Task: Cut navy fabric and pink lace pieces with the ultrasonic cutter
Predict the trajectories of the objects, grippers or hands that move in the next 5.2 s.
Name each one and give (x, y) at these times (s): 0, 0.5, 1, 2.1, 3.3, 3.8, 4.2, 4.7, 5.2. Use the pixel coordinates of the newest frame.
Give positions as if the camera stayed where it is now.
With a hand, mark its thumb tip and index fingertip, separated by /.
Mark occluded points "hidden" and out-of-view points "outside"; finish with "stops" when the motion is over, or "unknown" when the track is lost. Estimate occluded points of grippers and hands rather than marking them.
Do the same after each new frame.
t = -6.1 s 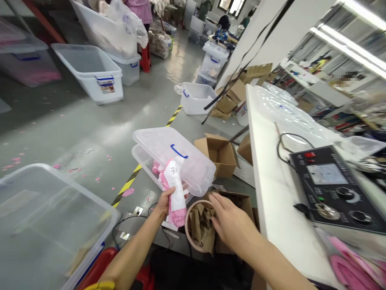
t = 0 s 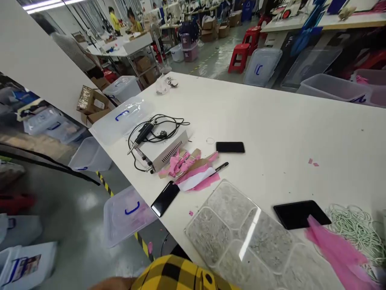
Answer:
white paper slip: (197, 179) (197, 179) (197, 179) (166, 210) hidden hidden hidden hidden hidden
pink fabric scrap: (335, 246) (335, 246) (335, 246) hidden (339, 243) (357, 262) outside (236, 246) (206, 173)

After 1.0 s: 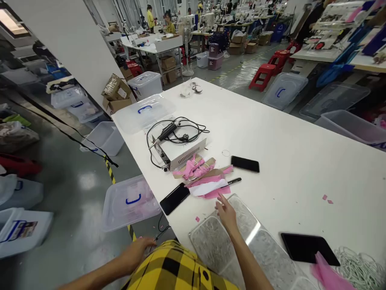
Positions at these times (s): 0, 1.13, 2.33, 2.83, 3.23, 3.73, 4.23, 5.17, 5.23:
white paper slip: (208, 188) (167, 207) hidden hidden hidden hidden hidden hidden hidden
pink fabric scrap: (327, 272) hidden (347, 283) outside outside (253, 260) (223, 183) hidden hidden
wide cardboard template with pink fabric: (209, 180) (209, 180) hidden (212, 178) (213, 182) (218, 186) (213, 187) (208, 186) (208, 186)
right hand: (217, 201)/(217, 198) (206, 246)/(211, 245) outside outside outside (251, 247)/(243, 246) (241, 221)/(241, 221) outside outside

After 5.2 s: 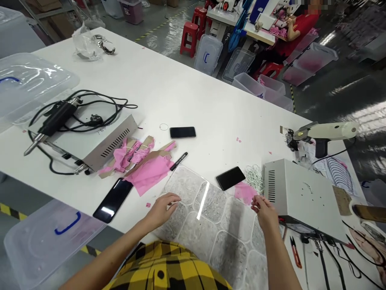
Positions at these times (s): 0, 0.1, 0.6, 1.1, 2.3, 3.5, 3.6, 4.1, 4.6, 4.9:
pink fabric scrap: (245, 192) (246, 192) (245, 193) (257, 202) (115, 210) hidden hidden hidden hidden hidden
wide cardboard template with pink fabric: (149, 170) (149, 170) (149, 170) (149, 170) (149, 170) (154, 172) (155, 173) (152, 181) (156, 181) (166, 191)
left hand: (176, 204)/(182, 202) (178, 206)/(183, 204) (173, 211)/(179, 211) (183, 211)/(189, 207) (105, 216)/(108, 214) (152, 167)/(151, 164) (152, 167)/(153, 166) (155, 176)/(157, 176) (160, 171)/(162, 171) (170, 188)/(164, 183)
right hand: (251, 196)/(252, 196) (250, 196)/(252, 196) (254, 193)/(258, 193) (258, 198)/(256, 201) (158, 227)/(165, 222) (154, 173)/(155, 174) (155, 171)/(156, 172) (153, 176)/(153, 177) (167, 177)/(169, 175) (169, 188)/(167, 190)

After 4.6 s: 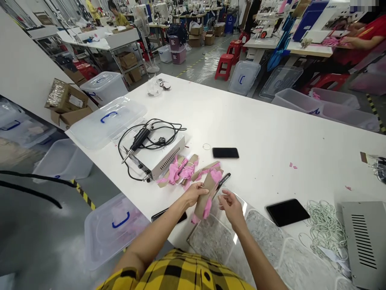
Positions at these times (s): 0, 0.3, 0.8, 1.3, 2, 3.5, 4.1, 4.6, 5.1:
wide cardboard template with pink fabric: (205, 196) (217, 208) (264, 241) (245, 224) (256, 227) (238, 229) (231, 241) (222, 235) (206, 199)
pale rubber band: hidden hidden hidden (301, 236) (281, 234) (245, 217) (245, 241) (220, 227) (213, 199)
left hand: (209, 186)/(211, 187) (223, 206)/(216, 199) (266, 248)/(263, 239) (257, 218)/(253, 217) (267, 227)/(265, 227) (246, 233)/(251, 235) (218, 245)/(223, 251) (211, 242)/(210, 243) (186, 183)/(187, 184)
right hand: (217, 194)/(217, 192) (219, 205)/(217, 208) (254, 226)/(246, 228) (298, 232)/(298, 231) (287, 234)/(289, 240) (255, 215)/(235, 201) (239, 243)/(251, 221) (225, 238)/(218, 225) (219, 202)/(215, 194)

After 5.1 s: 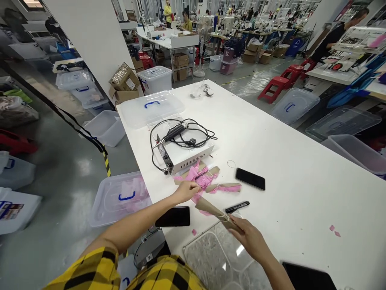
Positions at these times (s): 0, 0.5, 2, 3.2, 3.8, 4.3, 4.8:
pale rubber band: (224, 217) (217, 208) stops
narrow cardboard strip bundled with pink fabric: (223, 188) (225, 188) (252, 244) (214, 255) (257, 267) (261, 270) (278, 278)
numbered cardboard bundle with pink lace: (206, 178) hidden (224, 212) (236, 221) (222, 216) (223, 227) (224, 228)
right hand: (233, 225)/(230, 214) (229, 190)/(230, 185) (276, 254)/(271, 251) (248, 289)/(234, 262) outside/(281, 276) outside/(283, 282) outside/(269, 275)

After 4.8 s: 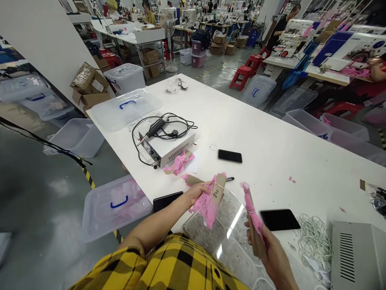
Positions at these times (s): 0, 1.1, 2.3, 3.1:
wide cardboard template with pink fabric: (194, 181) (194, 181) (203, 153) (187, 160)
narrow cardboard strip bundled with pink fabric: (253, 219) (236, 208) hidden hidden
numbered cardboard bundle with pink lace: (212, 198) (195, 161) (192, 171) (190, 175)
left hand: (211, 194)/(221, 184) (200, 156)/(199, 154) (189, 170)/(190, 160) (184, 175)/(181, 162)
right hand: (258, 223)/(248, 220) (238, 207)/(225, 203) (200, 177)/(200, 178) (210, 214)/(209, 210)

